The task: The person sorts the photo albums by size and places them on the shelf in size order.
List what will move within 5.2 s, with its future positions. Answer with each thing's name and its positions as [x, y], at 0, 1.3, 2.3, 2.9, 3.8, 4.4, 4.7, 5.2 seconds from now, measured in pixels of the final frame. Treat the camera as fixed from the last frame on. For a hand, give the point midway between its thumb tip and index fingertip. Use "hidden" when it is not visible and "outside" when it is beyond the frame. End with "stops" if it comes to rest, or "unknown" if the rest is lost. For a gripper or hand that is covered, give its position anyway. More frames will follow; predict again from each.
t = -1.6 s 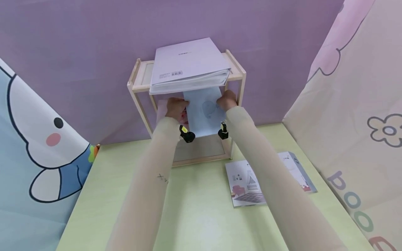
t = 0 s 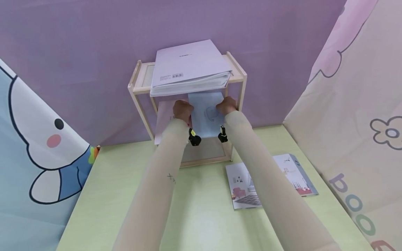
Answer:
left hand: [189, 108] [189, 110] [191, 112] [190, 122] [193, 147] [202, 163] [207, 168] [216, 176]
right hand: [220, 107] [216, 108] [208, 115] [216, 128] [235, 158] [249, 171] [256, 173] [261, 179]

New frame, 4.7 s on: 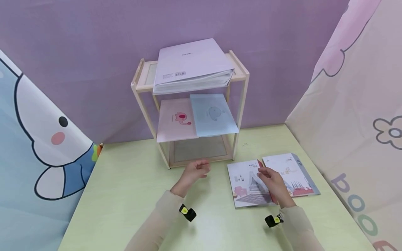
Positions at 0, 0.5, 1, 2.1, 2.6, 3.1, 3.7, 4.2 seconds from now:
left hand: [209, 166] [217, 174] [222, 182] [228, 186] [232, 187] [233, 189] [231, 190] [228, 190]
right hand: [257, 172] [263, 178] [265, 183] [263, 189] [263, 187] [263, 186] [262, 186] [258, 188]

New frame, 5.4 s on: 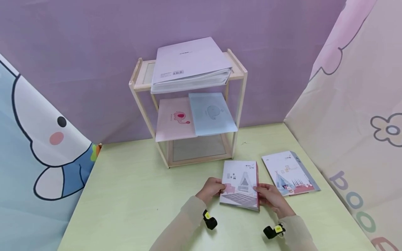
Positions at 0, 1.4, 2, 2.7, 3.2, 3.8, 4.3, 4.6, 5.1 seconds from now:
white illustrated album with red edge: [240, 185] [227, 182] [220, 181] [214, 175] [209, 169] [202, 160] [198, 152] [196, 149] [192, 148]
left hand: [226, 187] [212, 185] [205, 185] [200, 179] [196, 173] [189, 164] [186, 157] [184, 152] [181, 150]
right hand: [254, 187] [240, 185] [233, 183] [227, 177] [221, 169] [212, 160] [207, 154] [204, 150] [202, 150]

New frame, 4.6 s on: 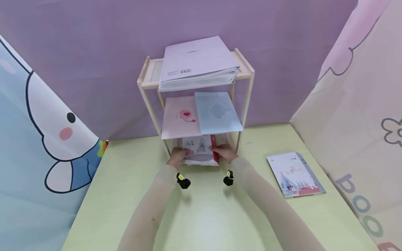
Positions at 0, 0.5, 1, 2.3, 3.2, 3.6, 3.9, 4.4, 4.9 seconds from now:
white illustrated album with red edge: [200, 148] [197, 147] [195, 147] [193, 147] stops
left hand: [189, 150] [186, 148] [186, 148] [179, 146] [177, 147] [176, 147] [174, 148] [178, 148] [186, 145]
right hand: [209, 149] [207, 149] [205, 149] [201, 147] [201, 149] [201, 149] [200, 150] [198, 148] [203, 146]

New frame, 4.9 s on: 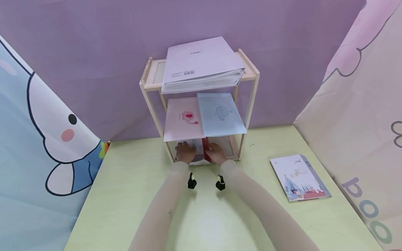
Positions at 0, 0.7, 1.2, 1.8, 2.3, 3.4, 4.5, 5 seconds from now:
left hand: [189, 147] [198, 150] [204, 155] [209, 160] [216, 168] [240, 177] [253, 177] [259, 180]
right hand: [205, 148] [212, 159] [224, 166] [246, 170] [276, 166] unknown

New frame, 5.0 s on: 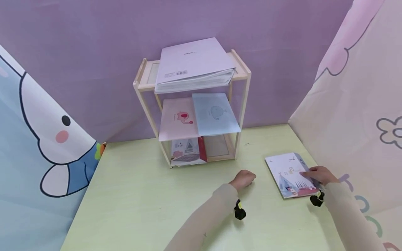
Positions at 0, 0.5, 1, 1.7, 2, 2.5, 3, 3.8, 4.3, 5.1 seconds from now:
white illustrated album with gray edge: [293, 175] [293, 175] [291, 175] [285, 177] [283, 177] [280, 177] [278, 177] [273, 179] [269, 180] [256, 179]
left hand: [254, 178] [260, 179] [261, 180] [265, 181] [264, 182] [262, 182] [261, 182] [257, 183] [252, 181] [241, 178]
right hand: [306, 173] [307, 173] [305, 174] [299, 176] [297, 177] [294, 178] [290, 178] [284, 178] [279, 180] [266, 179]

